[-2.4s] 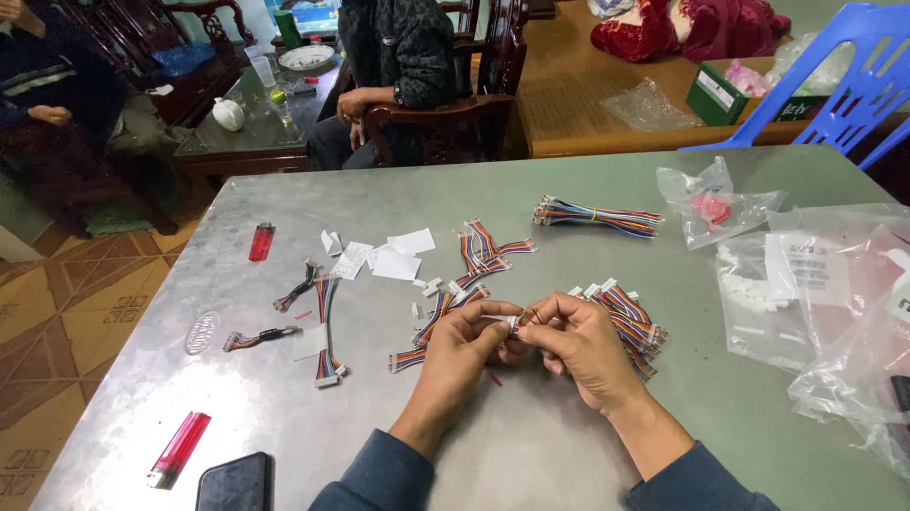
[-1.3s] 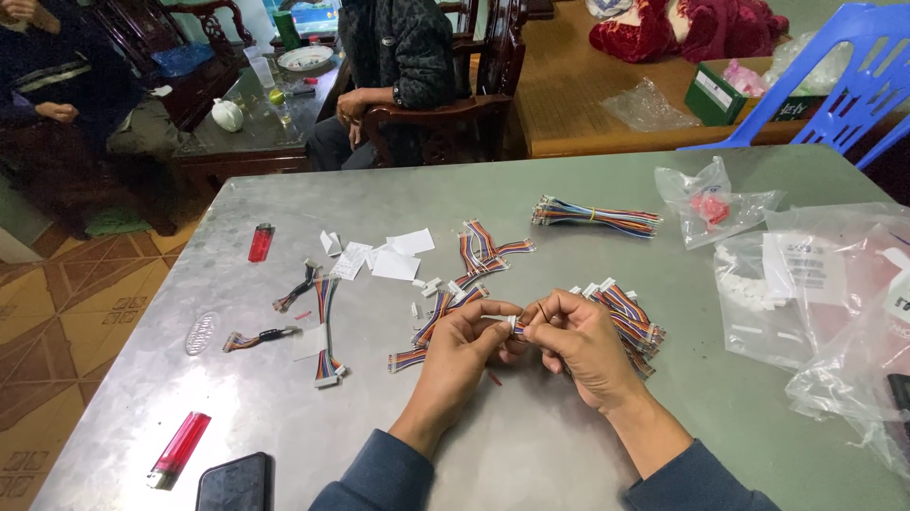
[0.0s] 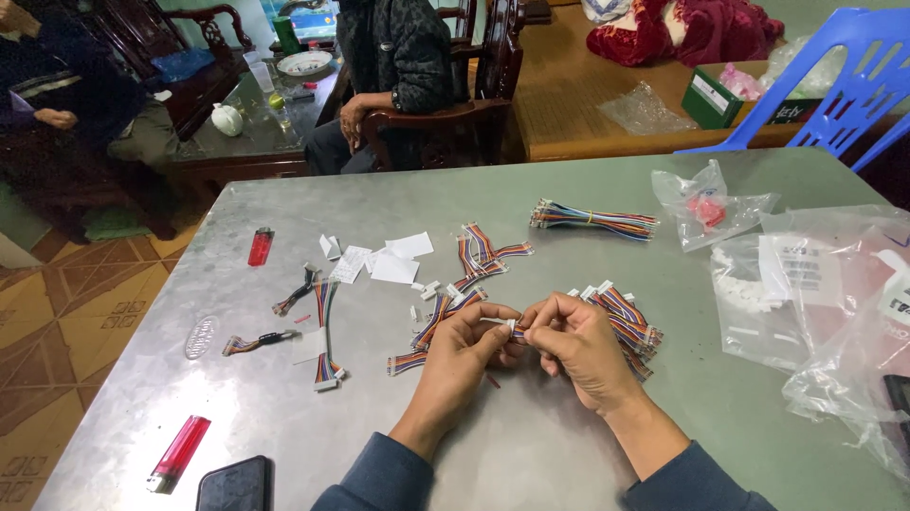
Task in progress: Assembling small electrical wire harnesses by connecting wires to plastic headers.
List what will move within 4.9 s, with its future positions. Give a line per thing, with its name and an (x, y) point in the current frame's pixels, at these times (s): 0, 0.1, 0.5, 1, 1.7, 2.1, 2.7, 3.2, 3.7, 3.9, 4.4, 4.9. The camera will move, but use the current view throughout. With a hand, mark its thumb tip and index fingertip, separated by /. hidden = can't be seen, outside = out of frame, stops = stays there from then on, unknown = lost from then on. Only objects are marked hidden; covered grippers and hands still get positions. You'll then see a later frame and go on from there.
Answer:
multicolored wire harness: (528, 334) (527, 333) (527, 331) (573, 325) (605, 340) hidden hidden hidden hidden hidden hidden hidden
multicolored wire harness: hidden hidden hidden hidden (484, 340) (526, 306) (515, 308) (549, 316) (554, 308) (553, 311) (537, 316) (530, 320)
left hand: (509, 327)/(518, 321) (508, 329)/(519, 323) (509, 324)/(520, 320) (427, 307)/(435, 305) (435, 293)/(451, 340) (480, 343)/(486, 338) (503, 323)/(501, 334) (528, 389)/(507, 372) (508, 333)/(511, 324) (506, 327)/(501, 308) (497, 315)/(505, 297) (498, 318)/(507, 301)
right hand: (526, 334)/(539, 340) (527, 336)/(540, 341) (521, 331)/(531, 333) (558, 326)/(562, 327) (508, 351)/(512, 348) (543, 320)/(529, 314) (514, 321)/(513, 322) (539, 301)/(546, 304) (530, 313)/(533, 312) (518, 319)/(527, 317) (519, 327)/(520, 322) (515, 334)/(517, 328)

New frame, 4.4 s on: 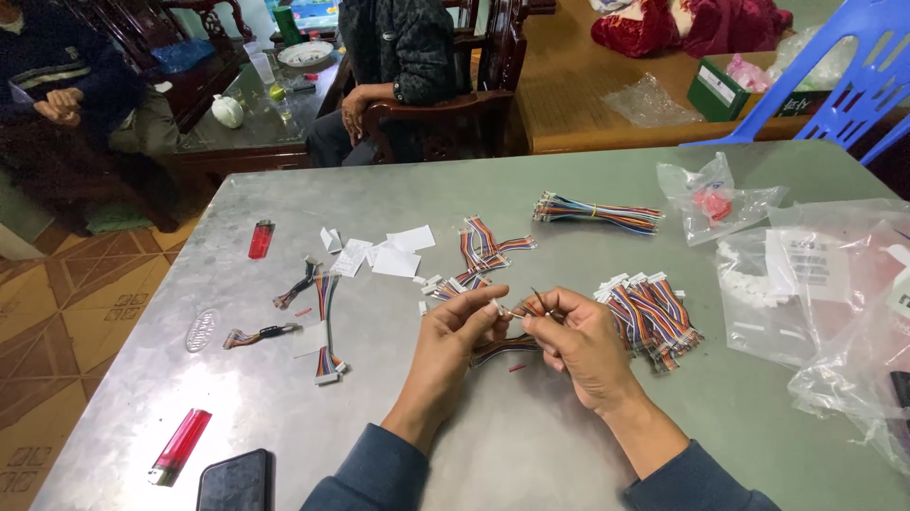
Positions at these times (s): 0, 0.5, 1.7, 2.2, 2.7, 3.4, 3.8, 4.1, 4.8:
left hand: (497, 309)/(505, 291) (498, 312)/(508, 295) (507, 311)/(513, 304) (508, 321)/(514, 301) stops
right hand: (519, 322)/(521, 316) (515, 329)/(517, 322) (509, 322)/(515, 316) (523, 321)/(539, 322) (520, 327)/(529, 324) (507, 330)/(515, 323) (518, 326)/(529, 322) (520, 329)/(532, 326) (511, 330)/(521, 326)

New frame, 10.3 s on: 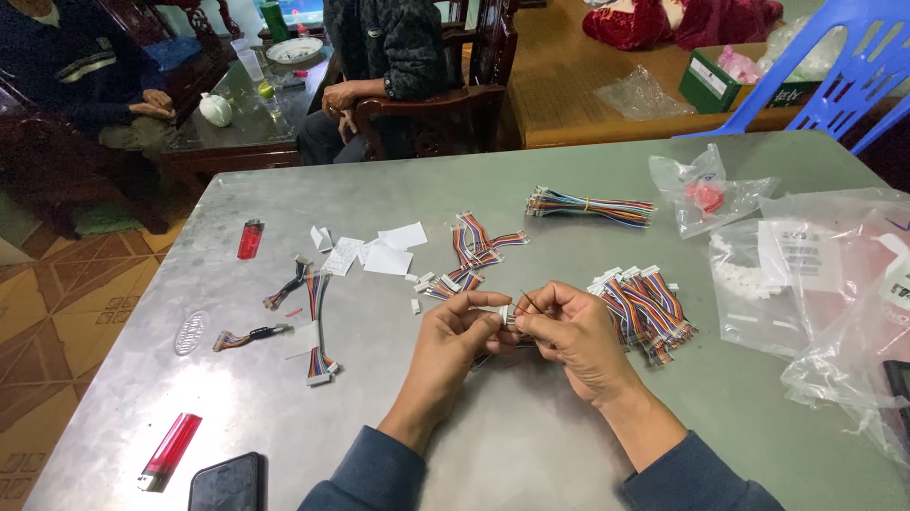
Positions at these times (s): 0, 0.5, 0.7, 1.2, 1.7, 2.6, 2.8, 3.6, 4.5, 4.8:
multicolored wire harness: (522, 319) (522, 316) (522, 319) (522, 320) (531, 332) (534, 333) (534, 334) (520, 322) stops
right hand: (515, 324)/(532, 321) (507, 326)/(521, 323) (513, 320)/(528, 319) (515, 324)/(532, 323) (511, 323)/(517, 319) (518, 308)/(512, 317) (520, 312)/(512, 320) (509, 320)/(519, 319) (510, 320)/(525, 320) (519, 313)/(528, 314)

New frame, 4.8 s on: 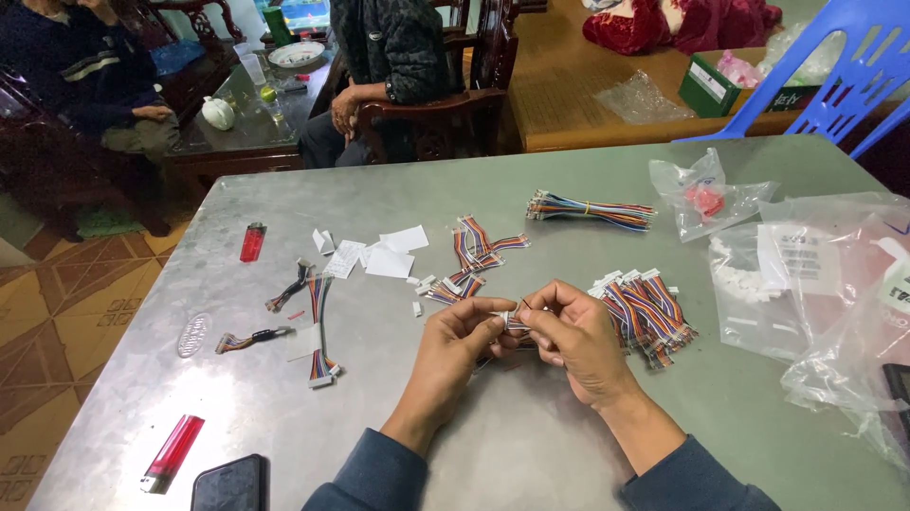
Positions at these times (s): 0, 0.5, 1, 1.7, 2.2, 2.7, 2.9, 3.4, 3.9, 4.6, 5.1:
multicolored wire harness: (522, 324) (524, 325) (521, 328) (520, 325) (516, 325) (572, 324) (571, 327) hidden hidden hidden hidden
multicolored wire harness: hidden hidden hidden hidden (460, 291) (460, 291) (460, 291) (456, 311) (459, 309) (486, 287) (505, 291)
multicolored wire harness: hidden hidden hidden hidden (501, 349) (501, 349) (501, 349) (519, 381) (532, 340) (518, 342) (518, 342)
small white plastic connector: (506, 319) (505, 319) (507, 323) (506, 320) (503, 318) (542, 311) (539, 313) hidden hidden hidden hidden
left hand: (501, 322)/(512, 304) (504, 322)/(510, 307) (502, 323)/(510, 309) (501, 321)/(510, 306) (500, 317)/(509, 302) (427, 304)/(442, 273) (440, 311)/(455, 285) (440, 316)/(458, 308) (468, 323)/(473, 315) (478, 307)/(481, 299) (503, 317)/(509, 317)
right hand: (519, 316)/(528, 317) (522, 312)/(527, 313) (522, 327)/(530, 326) (516, 323)/(523, 319) (509, 323)/(512, 320) (596, 298)/(596, 295) (587, 299)/(595, 294) (528, 365)/(528, 362) (545, 319)/(541, 316) (546, 287)/(542, 316) (509, 312)/(510, 317)

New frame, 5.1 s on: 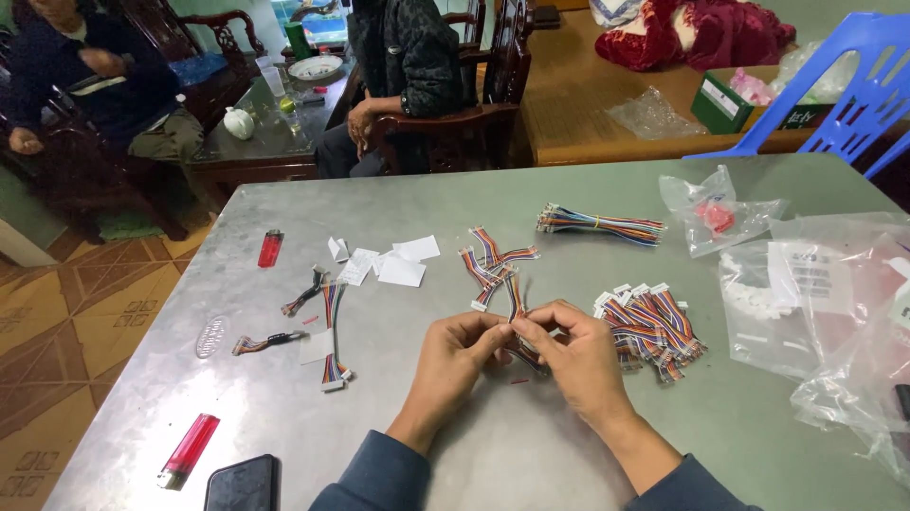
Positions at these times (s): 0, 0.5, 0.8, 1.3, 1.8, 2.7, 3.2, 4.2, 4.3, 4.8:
multicolored wire harness: (515, 301) (528, 307) (536, 310) (561, 319) (545, 315) (532, 320) stops
small white plastic connector: hidden hidden hidden hidden (496, 318) (509, 321) (509, 321) (511, 321) stops
left hand: (511, 327)/(518, 327) (511, 326)/(518, 339) (518, 335)/(522, 349) (470, 341)/(466, 327) (490, 319)/(493, 306) (507, 324)/(515, 310) (506, 325)/(514, 308) (502, 324)/(514, 307) (505, 325)/(516, 308) (515, 323)/(516, 324)
right hand: (518, 322)/(518, 327) (521, 321)/(526, 332) (523, 323)/(528, 319) (535, 319)/(542, 318) (531, 326)/(534, 322) (522, 331)/(528, 325) (516, 338)/(526, 335) (509, 338)/(516, 336) (510, 338)/(517, 335) (521, 336)/(532, 336)

